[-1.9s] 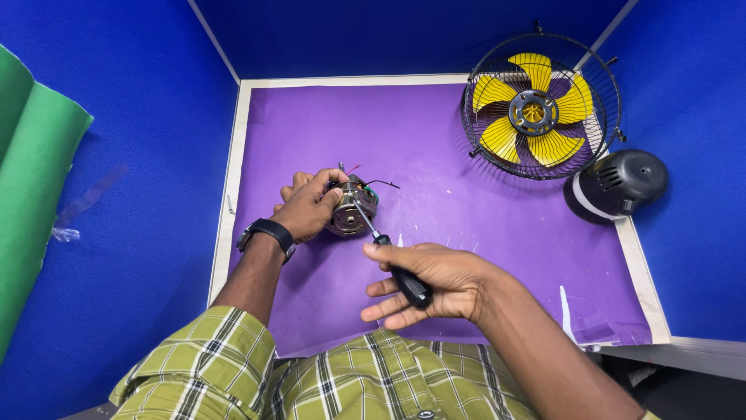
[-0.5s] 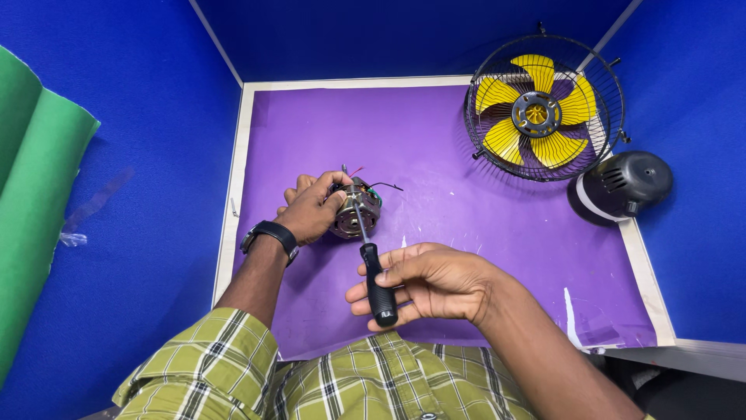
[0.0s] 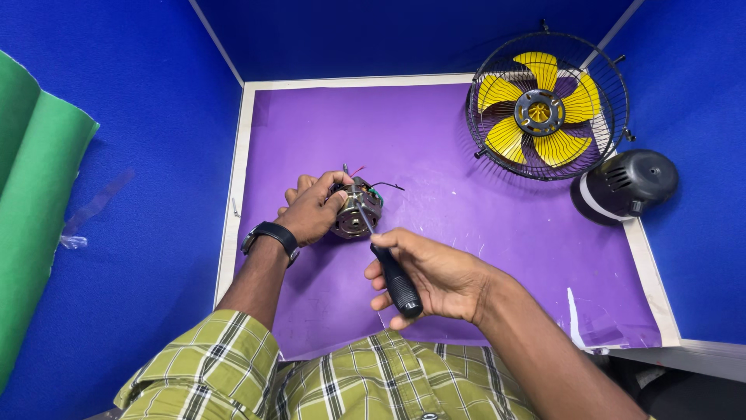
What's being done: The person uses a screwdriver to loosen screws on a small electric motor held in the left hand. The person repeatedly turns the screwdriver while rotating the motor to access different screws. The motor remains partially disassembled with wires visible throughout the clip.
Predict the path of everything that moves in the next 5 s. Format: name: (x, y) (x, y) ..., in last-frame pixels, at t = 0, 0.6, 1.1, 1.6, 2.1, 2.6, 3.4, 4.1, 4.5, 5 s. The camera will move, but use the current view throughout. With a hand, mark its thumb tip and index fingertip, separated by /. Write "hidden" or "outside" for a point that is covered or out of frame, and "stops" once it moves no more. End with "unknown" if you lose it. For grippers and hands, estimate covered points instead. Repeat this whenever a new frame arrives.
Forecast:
black-handled screwdriver: (386, 260) (382, 256) (369, 262) (390, 256) (379, 256) (380, 261) (381, 259) (370, 259) (385, 259) (377, 258)
right hand: (381, 240)/(375, 274) (363, 271)/(375, 280) (381, 274)/(366, 276) (389, 241)/(370, 267) (362, 256)/(367, 265) (385, 265)/(365, 268) (381, 262)/(365, 266) (374, 255)/(365, 263) (373, 233)/(364, 262) (372, 254)/(372, 260)

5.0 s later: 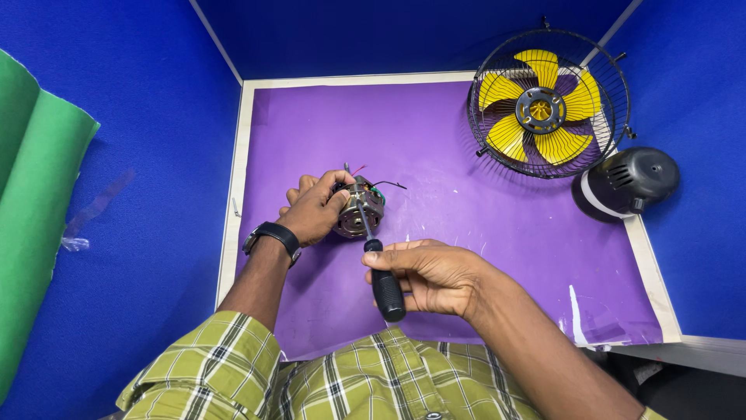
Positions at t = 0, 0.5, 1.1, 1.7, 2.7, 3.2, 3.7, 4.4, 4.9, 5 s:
black-handled screwdriver: (377, 258) (391, 254) (386, 256) (387, 263) (406, 257) (414, 204) (419, 209) (410, 194) (403, 172) (401, 168)
small metal electric motor with wires: (359, 208) (362, 208) (362, 205) (360, 202) (365, 208) (369, 210) (376, 229) (372, 222) stops
left hand: (347, 195)/(351, 188) (349, 198)/(349, 188) (373, 192)/(349, 202) (359, 194)/(352, 208) (331, 179)/(338, 179) (333, 184)/(340, 189) (345, 191)/(354, 195) (344, 179)/(351, 181) stops
right hand: (372, 254)/(371, 260) (370, 255)/(383, 262) (363, 265)/(380, 266) (363, 274)/(382, 271) (387, 272)/(396, 270) (394, 230)/(405, 221) (390, 233)/(406, 226) (391, 207)/(396, 216) (380, 186)/(396, 196) (387, 187)/(399, 192)

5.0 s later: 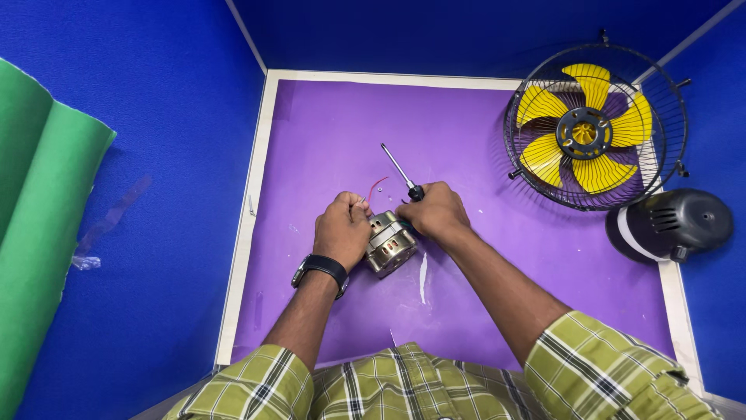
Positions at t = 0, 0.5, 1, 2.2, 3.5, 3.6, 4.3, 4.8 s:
black-handled screwdriver: (416, 194) (409, 176) (397, 178) (416, 141) (409, 169) stops
small metal electric motor with wires: (388, 244) (398, 242) (403, 245) (395, 243) (378, 240) stops
left hand: (360, 205)/(363, 207) (361, 207)/(367, 203) (369, 209)/(375, 210) (367, 208)/(369, 207) (372, 198)/(373, 188) (374, 199)/(368, 183) (366, 188)/(367, 185) (362, 186)/(367, 194)
right hand: (401, 213)/(413, 218) (396, 194)/(410, 180) (394, 193)/(396, 179) (391, 163)/(396, 155) (379, 182)/(388, 180) (378, 187)/(385, 185) (382, 183)/(387, 178) (381, 183)/(389, 177)

